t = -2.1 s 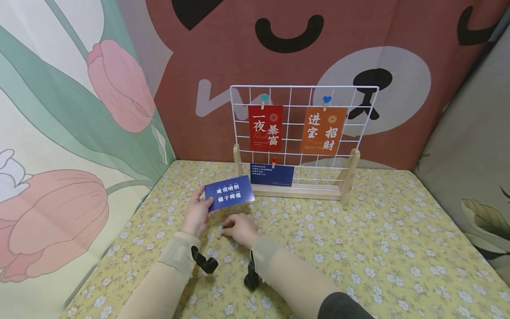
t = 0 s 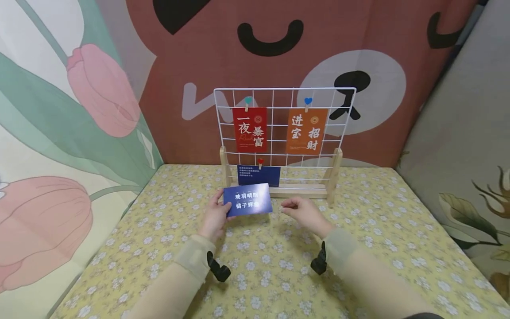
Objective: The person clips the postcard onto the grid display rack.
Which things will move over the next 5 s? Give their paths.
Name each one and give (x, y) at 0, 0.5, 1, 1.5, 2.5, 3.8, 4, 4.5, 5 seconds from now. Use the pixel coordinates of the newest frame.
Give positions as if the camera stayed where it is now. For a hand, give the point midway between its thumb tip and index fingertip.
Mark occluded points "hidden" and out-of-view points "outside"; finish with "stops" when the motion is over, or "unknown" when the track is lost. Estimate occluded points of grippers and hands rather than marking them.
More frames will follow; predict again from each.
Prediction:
blue postcard with large white characters: (248, 200) (270, 198) (286, 196) (297, 198) (297, 194) (303, 185) (303, 185) stops
small wooden clip with green heart: (282, 209) (295, 199) (305, 188) (310, 180) (309, 173) (309, 167) stops
left hand: (227, 196) (250, 191) (266, 187) (276, 185) (280, 187) (286, 178) (286, 178) (287, 178) (288, 174)
right hand: (283, 208) (299, 196) (310, 186) (313, 178) (313, 172) (313, 166) stops

